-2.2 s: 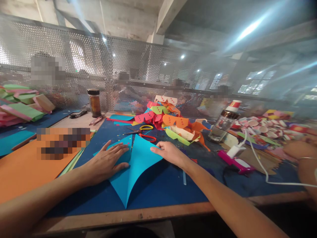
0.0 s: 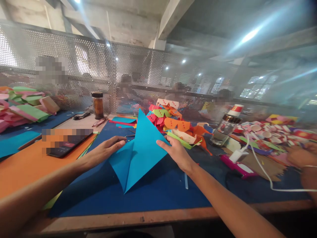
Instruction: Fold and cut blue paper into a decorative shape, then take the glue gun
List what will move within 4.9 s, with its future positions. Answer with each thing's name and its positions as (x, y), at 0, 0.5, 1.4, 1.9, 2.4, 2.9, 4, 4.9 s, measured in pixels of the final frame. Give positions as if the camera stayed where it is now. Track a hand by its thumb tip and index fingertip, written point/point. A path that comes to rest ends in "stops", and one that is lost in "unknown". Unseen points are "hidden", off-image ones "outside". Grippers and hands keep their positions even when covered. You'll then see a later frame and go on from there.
blue paper triangle: (147, 146) (151, 148) (153, 147) (153, 146) (154, 149) (159, 152) (147, 154) (139, 155)
blue paper triangle: (122, 160) (127, 151) (130, 151) (129, 157) (133, 156) (134, 165) (121, 154) (119, 156)
left hand: (125, 141)/(128, 141) (121, 158)/(131, 140) (122, 142)/(122, 136) (123, 142)/(123, 132) (124, 143)/(124, 136) (126, 141)/(126, 136) (116, 140)/(119, 138) (127, 162)/(130, 152)
right hand: (157, 140)/(162, 145) (161, 136)/(159, 137) (163, 136)/(159, 132) (163, 136)/(159, 133) (165, 137)/(159, 132) (170, 139)/(159, 133) (156, 139)/(156, 143) (151, 151)/(151, 152)

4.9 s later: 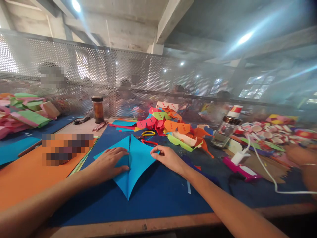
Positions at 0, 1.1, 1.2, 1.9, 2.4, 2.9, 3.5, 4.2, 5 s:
left hand: (128, 166)/(131, 156) (126, 169)/(131, 158) (126, 169)/(131, 159) (126, 169)/(131, 159) (125, 170)/(131, 165) (125, 171)/(131, 166) (125, 171)/(130, 166) (125, 172)/(130, 167) (124, 173)/(127, 170)
right hand: (152, 154)/(152, 155) (151, 158)/(149, 158) (150, 159)/(148, 158) (151, 161)/(149, 161) (149, 159)/(148, 159) (152, 162)/(149, 162) (149, 162)/(147, 162) (147, 164)/(146, 162) (148, 168)/(146, 167)

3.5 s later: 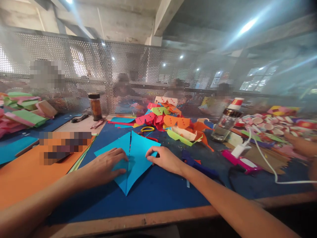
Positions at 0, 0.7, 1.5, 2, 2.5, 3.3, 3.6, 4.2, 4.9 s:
right hand: (148, 158)/(147, 158) (147, 160)/(145, 158) (148, 163)/(145, 163) (147, 164)/(144, 164) (146, 164)/(144, 164) (145, 165)/(143, 163) (146, 166)/(144, 166) (145, 163)/(143, 162) (145, 169)/(141, 169)

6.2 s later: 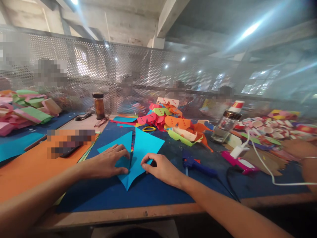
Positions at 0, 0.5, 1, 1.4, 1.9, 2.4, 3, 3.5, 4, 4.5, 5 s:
left hand: (128, 171)/(130, 162) (128, 173)/(130, 161) (128, 174)/(129, 161) (127, 176)/(129, 162) (126, 178)/(130, 162) (126, 179)/(129, 162) (127, 182)/(130, 162) (127, 183)/(129, 162) stops
right hand: (143, 165)/(142, 166) (143, 167)/(141, 167) (144, 168)/(142, 167) (143, 169)/(141, 168) (142, 168)/(141, 167) (142, 171)/(139, 171) (137, 170)/(138, 170) (136, 171)/(134, 172) (139, 175)/(135, 174) (133, 176)/(134, 175) (136, 177)/(134, 176)

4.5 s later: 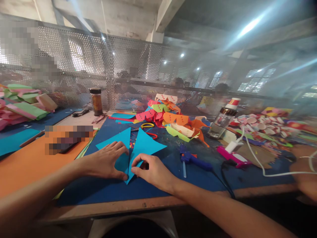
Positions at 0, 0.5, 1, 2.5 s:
left hand: (126, 179)/(129, 158) (126, 179)/(128, 158) (126, 179)/(128, 159) (122, 147)/(117, 133)
right hand: (133, 170)/(133, 169) (135, 171)/(133, 170) (133, 173)/(132, 172) (141, 165)/(142, 171)

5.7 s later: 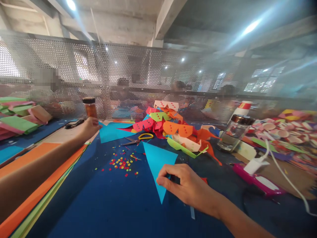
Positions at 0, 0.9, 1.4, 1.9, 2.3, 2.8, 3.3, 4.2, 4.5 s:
blue paper triangle: (159, 163) (138, 167) (121, 201) (126, 143) (139, 169) (116, 166) (117, 188) (122, 183) (122, 183)
left hand: (106, 121)/(105, 118) (127, 153)/(138, 137) (112, 176)/(120, 167) (123, 149)/(114, 146) (126, 156)/(124, 161) (116, 170)/(114, 171) outside (111, 197)/(109, 204) (112, 198)/(110, 204)
right hand: (156, 178)/(159, 186) (172, 174)/(164, 163) (146, 165)/(146, 167) (152, 147)/(151, 142) (150, 154)/(147, 148) (133, 197)/(134, 179) (137, 201)/(139, 201) (128, 203)/(134, 200) (128, 204)/(134, 202)

